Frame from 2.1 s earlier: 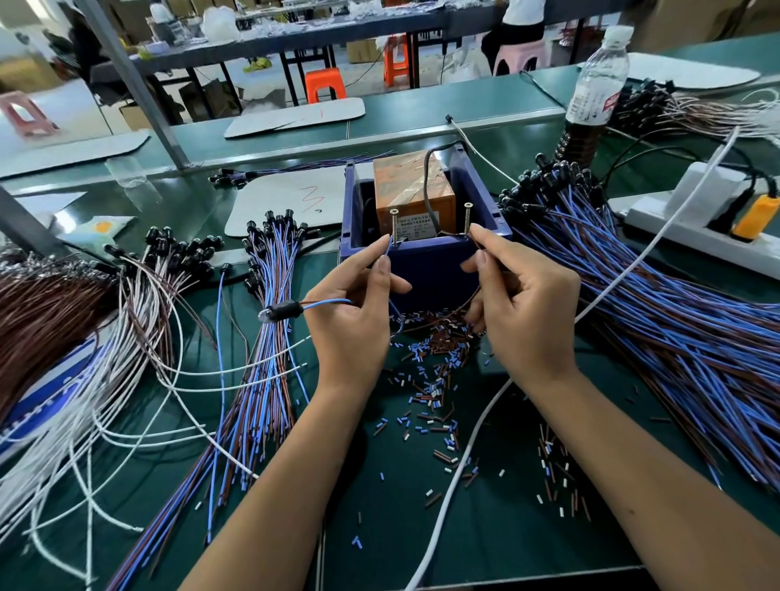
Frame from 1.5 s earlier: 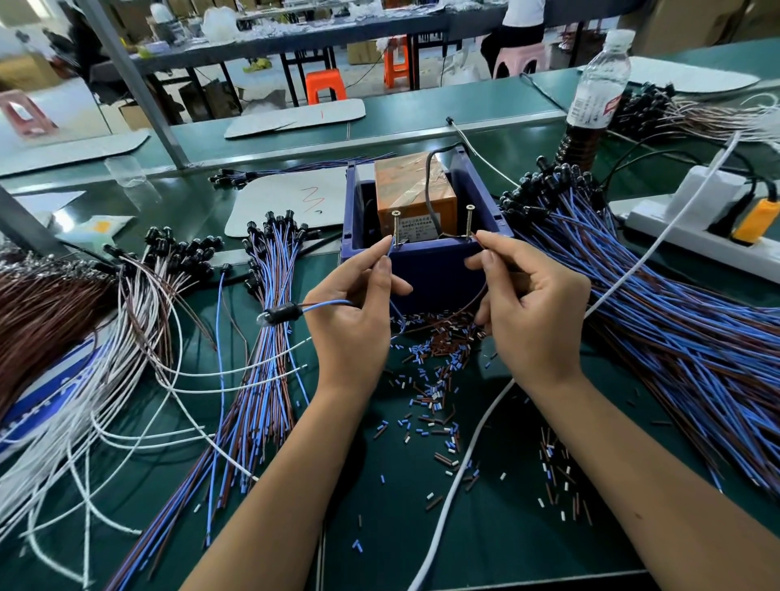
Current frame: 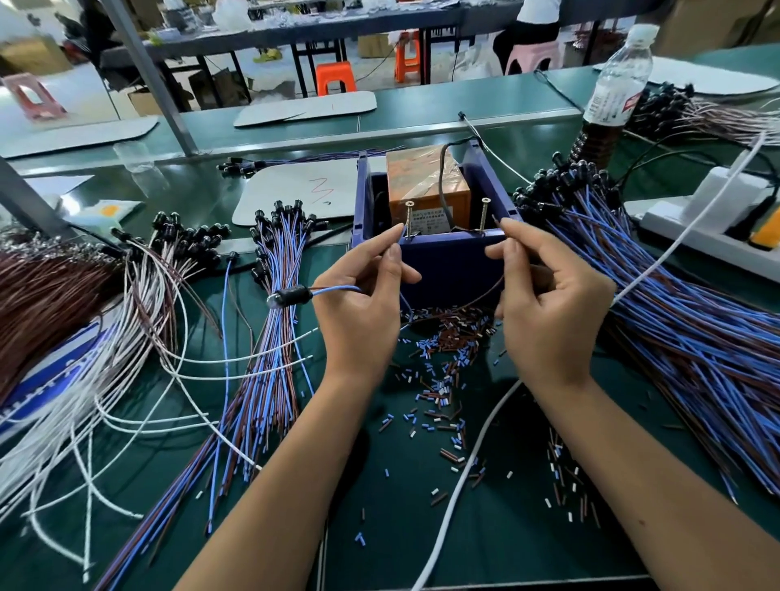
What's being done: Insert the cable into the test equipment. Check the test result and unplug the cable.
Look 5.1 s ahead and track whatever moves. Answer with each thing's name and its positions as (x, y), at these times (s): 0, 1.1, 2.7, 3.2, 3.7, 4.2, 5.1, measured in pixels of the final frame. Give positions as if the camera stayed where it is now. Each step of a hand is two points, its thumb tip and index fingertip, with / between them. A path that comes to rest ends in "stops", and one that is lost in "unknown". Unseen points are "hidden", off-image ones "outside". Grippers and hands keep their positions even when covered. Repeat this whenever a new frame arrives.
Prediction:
blue and brown cable with bulb: (344, 288) (342, 286) (307, 278) (304, 155) (303, 89) (312, 147) hidden
left hand: (390, 250)/(398, 230) (389, 252)/(397, 234) (338, 233)/(346, 224) unknown
right hand: (521, 240)/(508, 222) (511, 242)/(495, 230) (529, 223)/(519, 227) unknown

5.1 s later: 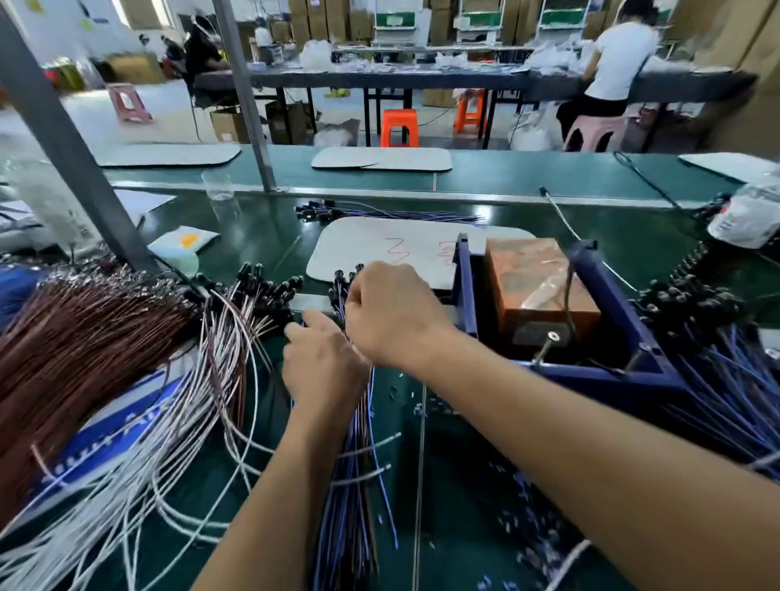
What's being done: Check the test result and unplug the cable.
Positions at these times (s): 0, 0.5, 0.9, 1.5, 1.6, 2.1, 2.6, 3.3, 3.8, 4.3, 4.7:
blue and brown cable with bulb: hidden hidden (376, 296) (457, 430) (551, 461) (561, 428) (547, 435) (563, 432) (555, 423) (567, 417) (496, 426)
left hand: (344, 340)/(318, 322) (324, 323)/(316, 322) (319, 148)/(323, 155) (431, 268)/(430, 286) (582, 386)/(546, 393) (588, 426)/(561, 436) (574, 427)/(563, 454) (569, 431)/(558, 467) (562, 429)/(553, 467) (569, 427)/(573, 459) (515, 400)/(513, 376)
right hand: (352, 312)/(356, 320) (372, 399)/(378, 396) (397, 359)/(369, 380) (591, 440)/(582, 441) (584, 446)/(578, 440) (593, 442)/(601, 454) (616, 422)/(606, 438) (648, 422)/(626, 450) (689, 405)/(669, 437) (601, 439)/(581, 433) (630, 418)/(641, 430)

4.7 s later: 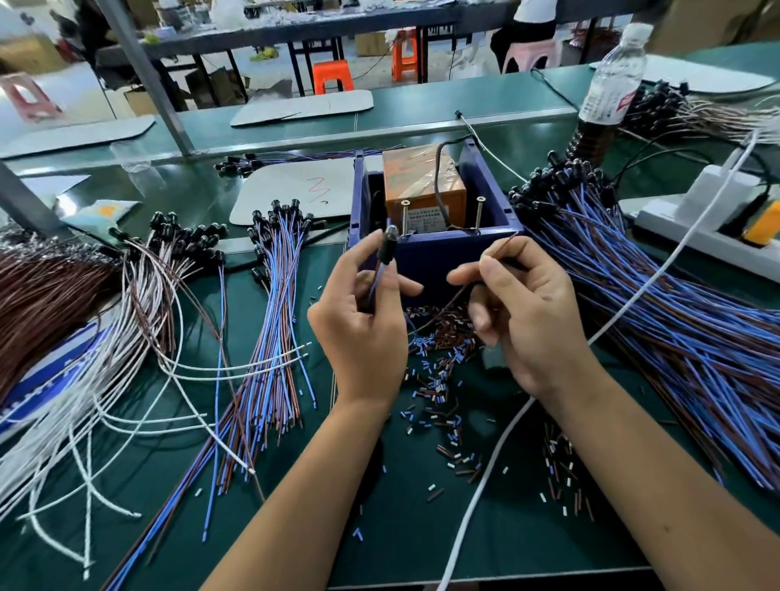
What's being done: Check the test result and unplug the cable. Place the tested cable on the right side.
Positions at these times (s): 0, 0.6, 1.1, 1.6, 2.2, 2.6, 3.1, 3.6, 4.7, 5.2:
blue and brown cable with bulb: (374, 289) (375, 282) (367, 285) (367, 287) (364, 283) (361, 284) (360, 284) (354, 284) (353, 267) (349, 269)
left hand: (383, 263)/(381, 245) (385, 259)/(419, 251) (372, 269)/(387, 243) (378, 266)/(393, 240) (387, 257)/(393, 240) (382, 258)/(392, 240) (383, 258)/(395, 239) (376, 252)/(389, 241) (383, 237)/(383, 238) (379, 237)/(382, 240)
right hand: (482, 262)/(486, 267) (516, 240)/(508, 221) (507, 240)/(496, 221) (508, 237)/(497, 219) (498, 227)/(485, 226) (501, 229)/(487, 225) (501, 228)/(491, 221) (495, 224)/(487, 233) (496, 220)/(487, 235) (492, 220)/(484, 225)

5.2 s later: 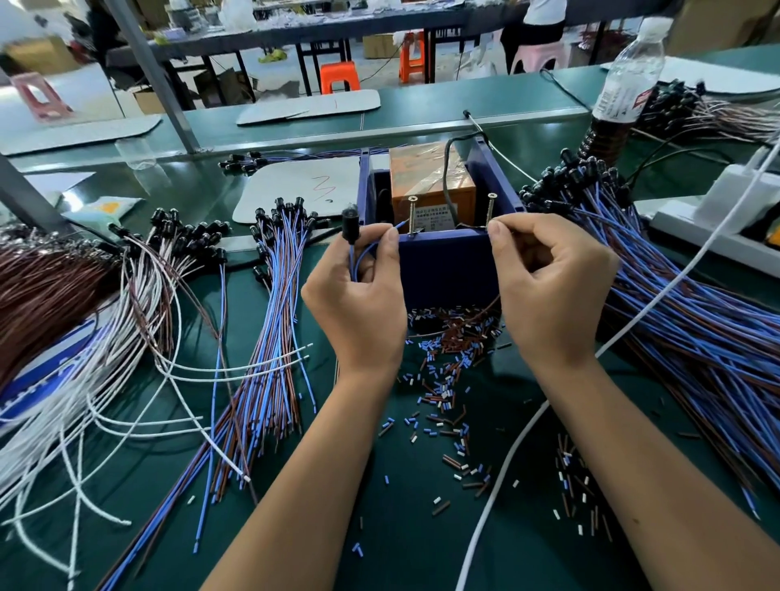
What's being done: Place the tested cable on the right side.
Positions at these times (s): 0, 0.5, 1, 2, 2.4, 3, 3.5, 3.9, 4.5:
blue and brown cable with bulb: (353, 268) (358, 270) (359, 267) (262, 84) (231, 28) (297, 147) hidden hidden hidden

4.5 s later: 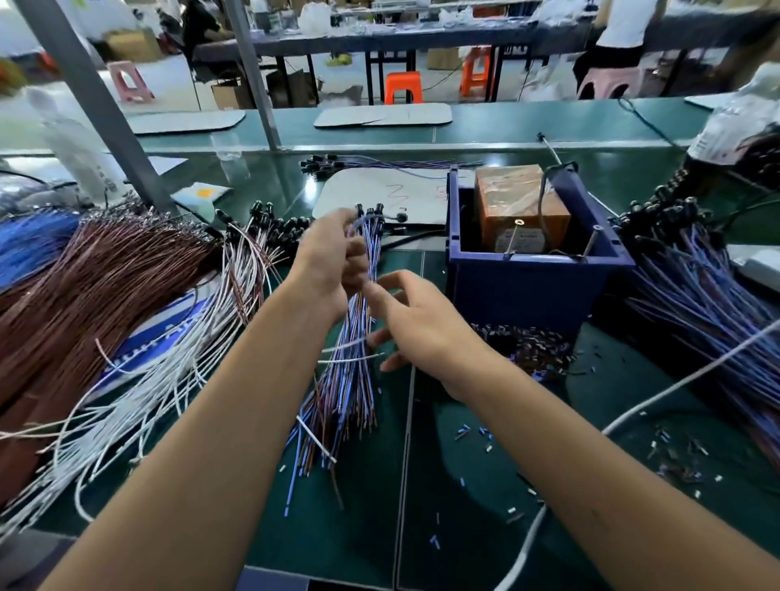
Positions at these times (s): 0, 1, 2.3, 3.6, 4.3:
blue and brown cable with bulb: (362, 292) (542, 309) (488, 320) (499, 314) (500, 317)
left hand: (359, 220)/(348, 230) (536, 257)/(538, 310) (523, 324)/(526, 343) (521, 310)/(531, 323) (532, 307)/(531, 317)
right hand: (364, 286)/(369, 294) (572, 310)/(571, 325) (561, 330)/(563, 338) (552, 311)/(539, 315) (535, 307)/(530, 302)

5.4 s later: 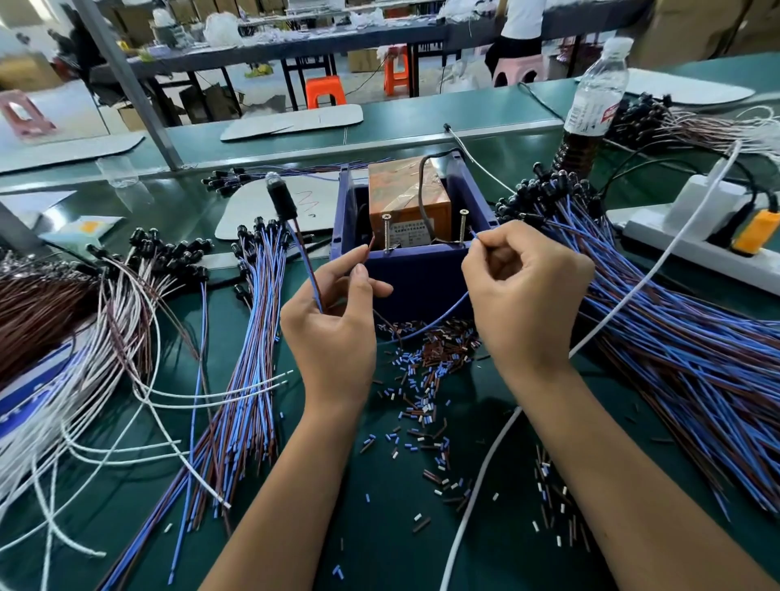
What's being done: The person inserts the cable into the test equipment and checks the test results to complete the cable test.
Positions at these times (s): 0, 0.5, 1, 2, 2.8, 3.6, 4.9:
blue and brown cable with bulb: (317, 296) (330, 295) (327, 295) (327, 297) outside (676, 263) hidden
left hand: (354, 269)/(362, 251) (363, 267)/(372, 249) (363, 267)/(376, 249) (363, 270)/(376, 254) outside (610, 174)/(598, 210) (276, 294)/(246, 292)
right hand: (484, 237)/(477, 258) (476, 241)/(469, 258) (485, 234)/(478, 235) (485, 238)/(474, 244) outside (742, 290)/(746, 305) (286, 334)/(289, 331)

